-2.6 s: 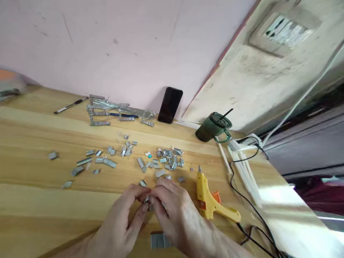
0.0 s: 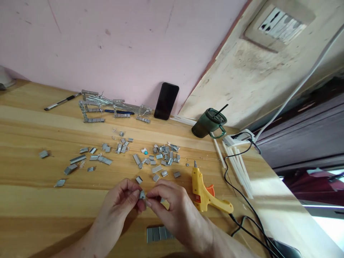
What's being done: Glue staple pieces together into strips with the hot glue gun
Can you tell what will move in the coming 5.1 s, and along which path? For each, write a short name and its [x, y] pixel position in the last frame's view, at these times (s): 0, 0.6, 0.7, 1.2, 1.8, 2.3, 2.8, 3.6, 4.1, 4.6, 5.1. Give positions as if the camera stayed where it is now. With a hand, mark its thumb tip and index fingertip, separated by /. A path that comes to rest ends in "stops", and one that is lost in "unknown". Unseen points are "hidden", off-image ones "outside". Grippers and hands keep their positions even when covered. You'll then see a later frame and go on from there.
small staple piece: [142, 196] [147, 198] [147, 197] [143, 199] [146, 201] [144, 200] [145, 203] [149, 201] [147, 202] stops
left hand: [145, 187]/[141, 199] [149, 194]/[139, 201] [148, 195]/[139, 199] [150, 198]/[141, 201] [151, 199]/[144, 204] [147, 198]/[141, 205] [147, 204]/[142, 205] [149, 202]/[146, 195] [138, 200]/[143, 206] [140, 204]/[144, 215] [142, 204]/[142, 215]
right hand: [149, 199]/[144, 206] [154, 195]/[145, 204] [154, 193]/[146, 203] [152, 197]/[144, 206] [151, 200]/[147, 209] [152, 201]/[144, 203] [155, 204]/[149, 216] [158, 201]/[155, 207] [151, 204]/[151, 208] [155, 209]/[151, 215] [155, 210]/[152, 216]

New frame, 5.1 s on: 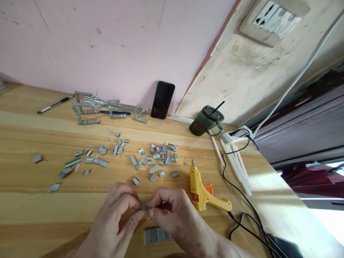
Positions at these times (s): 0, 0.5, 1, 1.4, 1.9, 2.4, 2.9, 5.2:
small staple piece: [144, 206] [145, 214] [146, 222] [144, 214] [147, 210] [147, 215] [148, 216] [149, 230]
left hand: [139, 207]/[138, 218] [148, 204]/[138, 218] [147, 211]/[142, 218] [144, 206]/[137, 218] [142, 206]/[140, 198] [151, 215]/[144, 232] [153, 215]/[146, 231] [137, 229]/[141, 244]
right hand: [152, 212]/[149, 218] [151, 218]/[151, 223] [151, 226]/[151, 229] [151, 216]/[151, 220] [160, 207]/[155, 219] [160, 220]/[151, 227] [158, 216]/[151, 226] [159, 230]/[154, 233]

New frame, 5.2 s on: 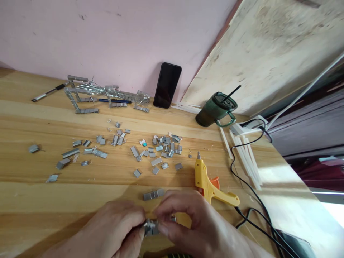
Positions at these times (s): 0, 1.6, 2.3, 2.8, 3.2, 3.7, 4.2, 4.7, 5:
small staple piece: [149, 225] hidden [142, 197] [141, 197] [142, 196] [143, 198] [154, 214] [166, 191] [167, 190]
right hand: [160, 227]/[154, 231] [160, 210]/[155, 215] [149, 157]/[149, 162] [122, 141]/[124, 148] [127, 145]/[130, 156] [171, 200]/[167, 205] [153, 219]/[151, 218] [172, 195]/[166, 191] [172, 197]/[166, 193]

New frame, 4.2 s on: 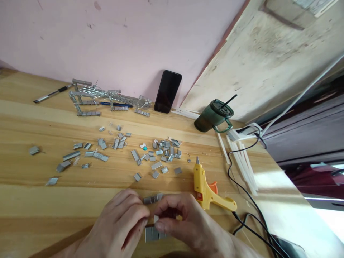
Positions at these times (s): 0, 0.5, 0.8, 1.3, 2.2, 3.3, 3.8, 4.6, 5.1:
small staple piece: [156, 219] [166, 195] [167, 194] hidden hidden [176, 198] [186, 185] stops
short glued staple strip: [153, 199] [153, 199] [153, 199] [153, 199] [157, 196] [157, 192] [164, 202] [173, 192] [166, 184]
left hand: [142, 212]/[148, 223] [145, 205]/[149, 198] [146, 209]/[147, 195] [149, 209]/[147, 195] [153, 195]/[150, 199] [157, 189]/[157, 189] [157, 201]/[168, 189] [142, 174]/[143, 169] [138, 179]/[137, 174]
right hand: [154, 223]/[151, 222] [172, 199]/[165, 195] [172, 202]/[166, 198] [176, 198]/[169, 202] [178, 195]/[171, 196] [177, 199]/[178, 204] [170, 213]/[167, 199] [184, 195]/[179, 196] [176, 188]/[173, 186]

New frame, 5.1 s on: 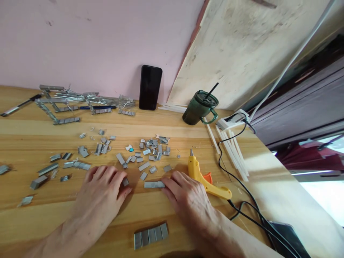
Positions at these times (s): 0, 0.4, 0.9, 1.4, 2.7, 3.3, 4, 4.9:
yellow hot glue gun: [199, 179] [199, 179] [199, 179] [199, 179] [199, 179] [199, 179] [199, 181] [208, 209]
small staple piece: [173, 183] [172, 183] [172, 183] hidden hidden [161, 209] stops
small rectangular staple block: [126, 182] [126, 181] [139, 200] [141, 211] [146, 201] stops
left hand: [126, 183]/[124, 179] [123, 179]/[123, 183] [137, 195]/[135, 209] [140, 200]/[138, 209] [140, 203]/[148, 201] [139, 203]/[140, 207] [144, 204]/[145, 199] [141, 203]/[142, 199]
right hand: [166, 187]/[162, 186] [176, 176]/[171, 173] [175, 187]/[174, 190] [166, 197]/[162, 203] [152, 206]/[142, 202] [169, 194]/[163, 185] [210, 189]/[202, 173] [227, 209]/[193, 224]

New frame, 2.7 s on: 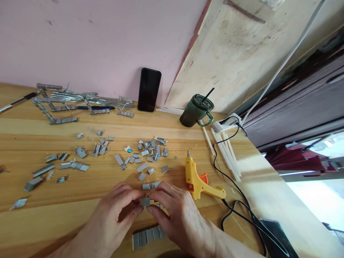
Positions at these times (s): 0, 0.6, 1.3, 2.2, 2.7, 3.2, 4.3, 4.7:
yellow hot glue gun: [196, 181] [196, 181] [196, 182] [207, 208] [202, 208] [200, 210] [199, 211] [201, 209]
left hand: [140, 204]/[147, 202] [138, 204]/[139, 208] [143, 205]/[144, 200] [140, 204]/[141, 200] [140, 208]/[141, 205] [141, 209]/[142, 207] [142, 208]/[142, 206] [142, 206]/[143, 204]
right hand: [151, 206]/[141, 203] [167, 194]/[162, 186] [206, 189]/[199, 174] [223, 207]/[190, 223] [220, 213]/[188, 229] [220, 215]/[198, 243] [223, 222]/[201, 248] [223, 218]/[200, 244]

